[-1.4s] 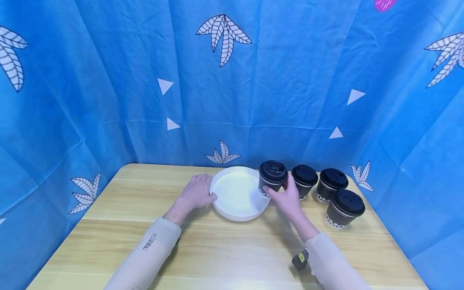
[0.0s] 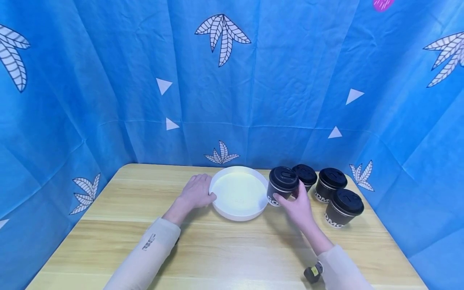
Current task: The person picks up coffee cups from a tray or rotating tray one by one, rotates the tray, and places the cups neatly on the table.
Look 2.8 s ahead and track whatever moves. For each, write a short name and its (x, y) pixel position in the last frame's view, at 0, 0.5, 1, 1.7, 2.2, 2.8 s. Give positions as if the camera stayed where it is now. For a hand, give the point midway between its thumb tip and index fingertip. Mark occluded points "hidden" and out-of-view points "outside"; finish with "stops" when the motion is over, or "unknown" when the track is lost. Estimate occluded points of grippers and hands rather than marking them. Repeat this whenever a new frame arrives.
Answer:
black lidded paper coffee cup: (281, 186) (287, 192) (294, 199) (304, 204) (309, 203) (310, 202)
right hand: (281, 186) (287, 192) (294, 199) (304, 204) (308, 203) (309, 204)

